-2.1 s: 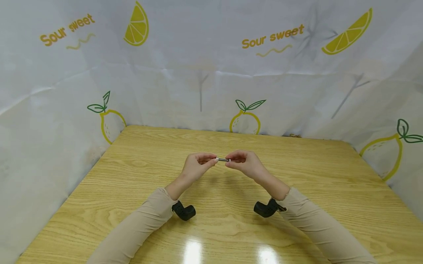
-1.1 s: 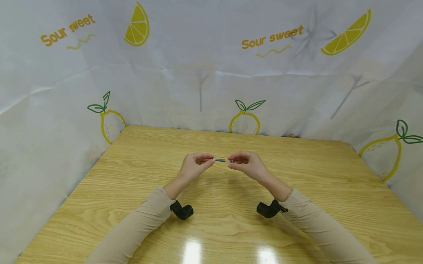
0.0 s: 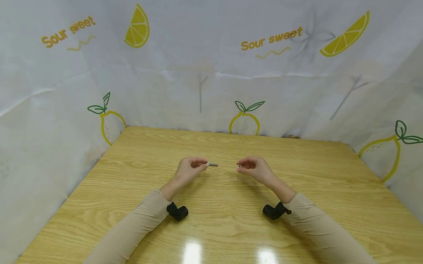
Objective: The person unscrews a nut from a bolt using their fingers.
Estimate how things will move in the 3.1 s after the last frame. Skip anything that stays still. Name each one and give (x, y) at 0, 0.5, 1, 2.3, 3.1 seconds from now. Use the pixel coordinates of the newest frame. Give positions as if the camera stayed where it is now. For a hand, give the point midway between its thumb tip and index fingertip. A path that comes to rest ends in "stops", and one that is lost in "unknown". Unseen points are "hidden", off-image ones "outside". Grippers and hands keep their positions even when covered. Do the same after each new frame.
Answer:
silver metal bolt: (212, 164) (211, 167) (212, 169) (210, 174) (210, 177)
small silver metal nut: (239, 166) (242, 170) (242, 173) (242, 176) (242, 177)
left hand: (213, 165) (212, 166) (213, 168) (212, 173) (211, 177)
right hand: (243, 168) (246, 171) (247, 174) (246, 179) (247, 179)

